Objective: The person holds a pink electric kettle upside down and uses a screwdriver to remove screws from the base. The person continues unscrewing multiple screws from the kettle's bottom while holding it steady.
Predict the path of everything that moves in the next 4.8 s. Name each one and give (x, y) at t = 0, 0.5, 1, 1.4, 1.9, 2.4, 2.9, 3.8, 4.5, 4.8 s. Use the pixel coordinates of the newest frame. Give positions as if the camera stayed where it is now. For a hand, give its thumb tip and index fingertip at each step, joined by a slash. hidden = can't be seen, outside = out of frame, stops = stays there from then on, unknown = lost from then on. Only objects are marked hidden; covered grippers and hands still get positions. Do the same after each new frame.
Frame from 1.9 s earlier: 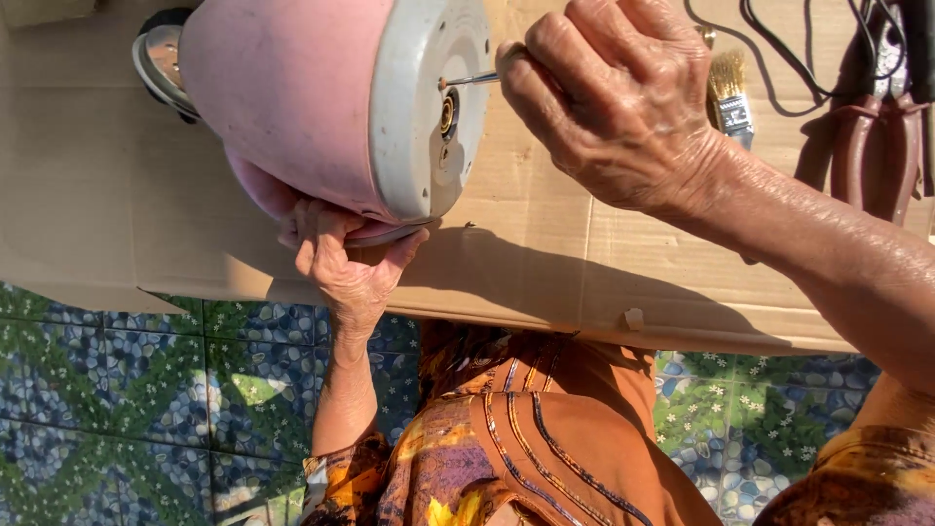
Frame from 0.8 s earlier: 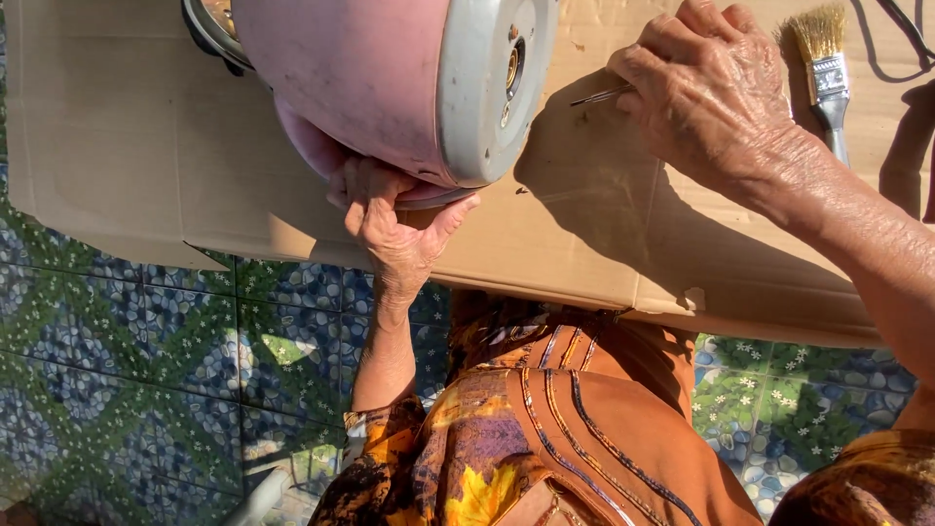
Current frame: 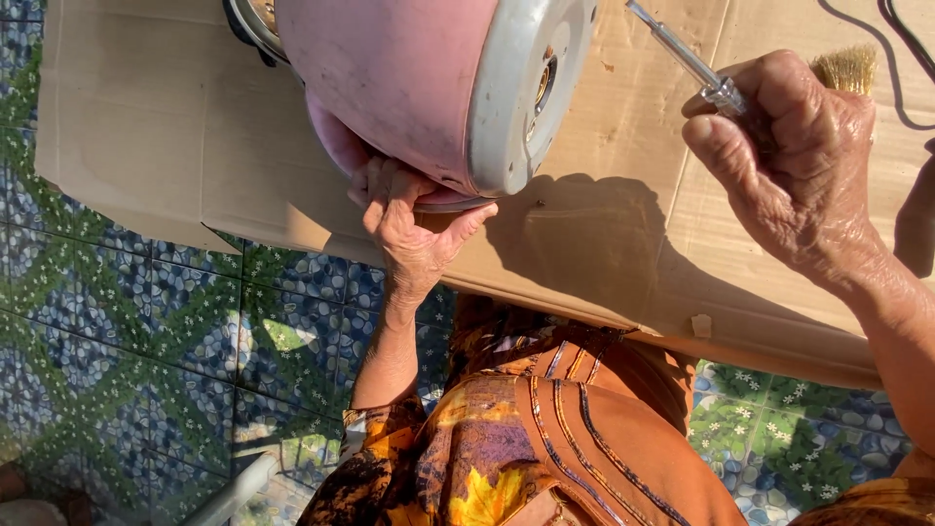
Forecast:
clear-handled screwdriver: (713, 86) (607, 22) (602, 26) (603, 25) (612, 26) (603, 25) (649, 30) (691, 86) (781, 40) (699, 88)
small rusty screw: (549, 53) hidden hidden hidden hidden hidden (600, 67) (668, 108) stops
left hand: (490, 208)/(423, 183) (488, 204)/(427, 183) (494, 208)/(435, 184) (498, 210)/(435, 190) (491, 206)/(430, 183) (492, 207)/(435, 184) (494, 206)/(433, 181) (497, 207)/(438, 190) (484, 197)/(425, 184) (470, 207)/(406, 186)
right hand: (694, 120)/(715, 120) (549, 44)/(578, 61) (556, 44)/(614, 89) (553, 41)/(604, 81) (559, 60)/(614, 71) (547, 44)/(596, 85) (621, 60)/(663, 92) (678, 122)/(706, 114) (792, 59)/(803, 63) (708, 107)/(716, 65)

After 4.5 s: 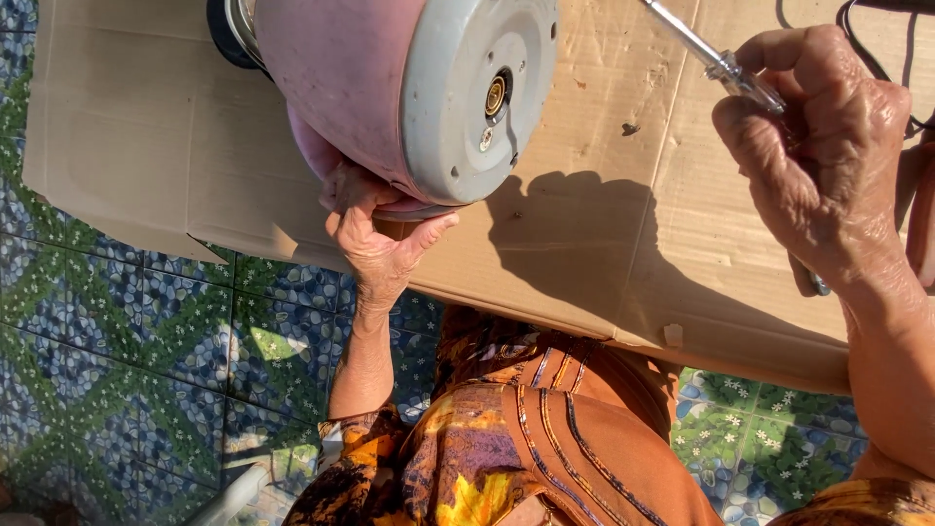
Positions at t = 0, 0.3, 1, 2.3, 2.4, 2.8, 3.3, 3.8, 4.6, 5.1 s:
clear-handled screwdriver: (723, 69) (649, 113) (623, 122) (621, 99) (622, 96) (617, 108) (605, 107) (601, 115) (572, 97) (573, 92)
left hand: (455, 213)/(398, 200) (443, 223)/(379, 203) (445, 227)/(380, 201) (447, 230)/(385, 200) (448, 230)/(385, 200) (445, 229)/(386, 203) (446, 230)/(387, 210) (444, 229)/(382, 202) stops
right hand: (734, 87)/(745, 90) (658, 131)/(664, 92) (651, 137)/(668, 124) (642, 101)/(634, 80) (648, 93)/(646, 85) (619, 120)/(637, 104) (620, 105)/(627, 98) (602, 127)/(614, 109) (603, 78)/(575, 60) (601, 89)/(612, 93)

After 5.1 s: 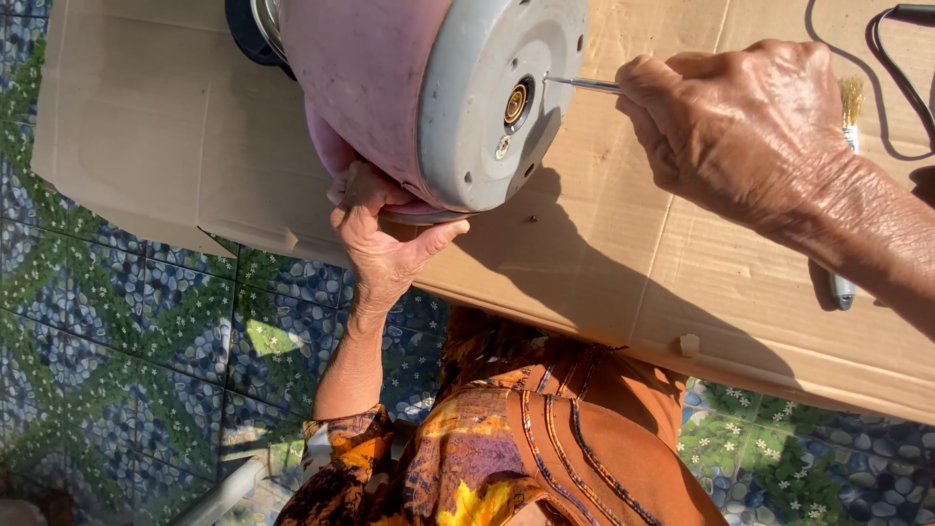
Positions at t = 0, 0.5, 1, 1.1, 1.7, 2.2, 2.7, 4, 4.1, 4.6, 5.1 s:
clear-handled screwdriver: (611, 88) (610, 100) (627, 88) (611, 94) (617, 106) (600, 84) (615, 97) (618, 85) (615, 84) (614, 85) (626, 81)
left hand: (465, 227)/(399, 195) (465, 228)/(398, 194) (468, 230)/(401, 196) (470, 229)/(408, 197) (472, 227)/(407, 191) (470, 228)/(406, 191) (471, 227)/(411, 197) stops
right hand: (640, 86)/(651, 91) (620, 112)/(614, 154) (621, 88)/(641, 81) (627, 87)/(642, 120) (617, 123)/(629, 125) (674, 60)/(662, 74) (634, 120)/(622, 77) (684, 65)/(681, 79) (627, 90)/(658, 70) (659, 76)/(647, 59) (658, 71)/(685, 100)

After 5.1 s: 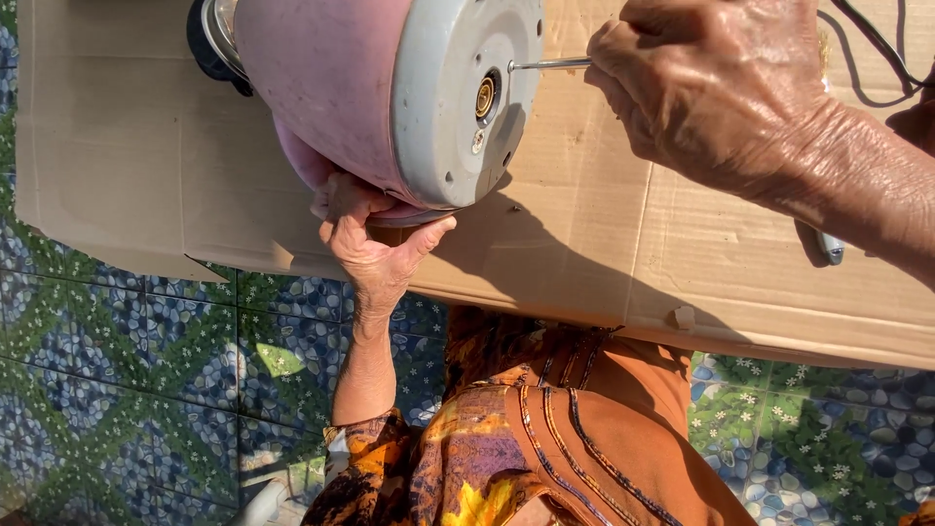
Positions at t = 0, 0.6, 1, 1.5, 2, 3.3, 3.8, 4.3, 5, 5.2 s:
pink electric kettle: (386, 91) (392, 86) (391, 88) (387, 85) (384, 62) (381, 69) (381, 69) (381, 69) (391, 79) (391, 79)
clear-handled screwdriver: (583, 61) (595, 66) (566, 94) (623, 104) (674, 73) (807, 110) (813, 125) (761, 121) (610, 125) (628, 111)
small silver screw: (511, 66) (522, 66) (524, 71) (523, 72) (522, 67) (533, 67) stops
right hand: (613, 48)/(643, 73) (594, 68)/(626, 65) (572, 98)/(595, 82) (612, 127)/(628, 94) (638, 94)/(644, 99) (780, 156)/(756, 139) (781, 155)/(758, 142) (772, 148)/(715, 122) (608, 139)/(603, 120) (603, 121)/(622, 121)

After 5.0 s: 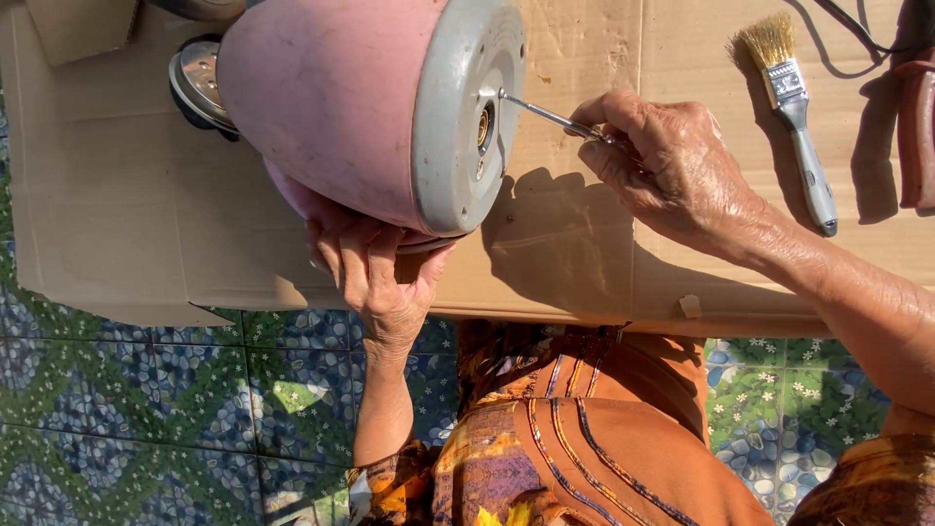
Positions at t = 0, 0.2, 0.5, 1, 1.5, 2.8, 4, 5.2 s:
pink electric kettle: (370, 114) (370, 115) (366, 112) (363, 109) (365, 107) (368, 94) stops
clear-handled screwdriver: (587, 131) (602, 117) (570, 57) (547, 64) (546, 64) (547, 52) (548, 45) (549, 43)
left hand: (450, 240)/(401, 228) (453, 237)/(401, 227) (454, 235)/(400, 224) (454, 232)/(399, 228) (454, 235)/(401, 225) (451, 235)/(392, 241) (452, 229)/(390, 239) (452, 232)/(381, 249)
right hand: (587, 146)/(580, 128) (579, 129)/(598, 127) (522, 64)/(548, 100) (497, 73)/(538, 116) (507, 81)/(524, 107) (508, 53)/(528, 100) (498, 58)/(550, 94) (504, 69)/(533, 94)

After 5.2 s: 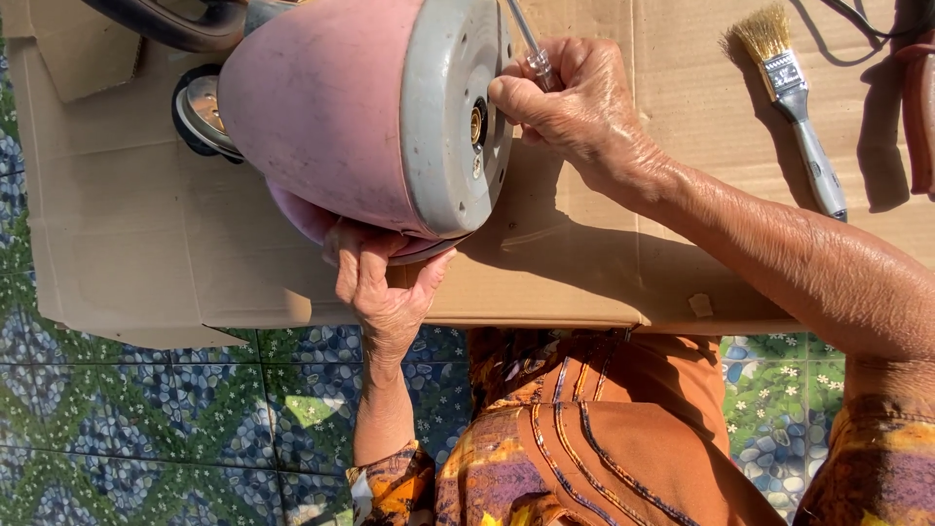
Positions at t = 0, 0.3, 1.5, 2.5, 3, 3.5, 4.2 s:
clear-handled screwdriver: (538, 60) (538, 58) (676, 70) (563, 180) (553, 178) (537, 178) (532, 182)
small silver screw: hidden (496, 90) (522, 144) stops
left hand: (454, 249)/(385, 270) (454, 247)/(387, 266) (457, 255)/(392, 250) (435, 249)/(381, 242) stops
right hand: (495, 88)/(525, 111) (532, 99)/(517, 91) (682, 85)/(678, 59) (571, 184)/(565, 164) (563, 180)/(555, 164) (574, 175)/(554, 177) (566, 174)/(545, 183)

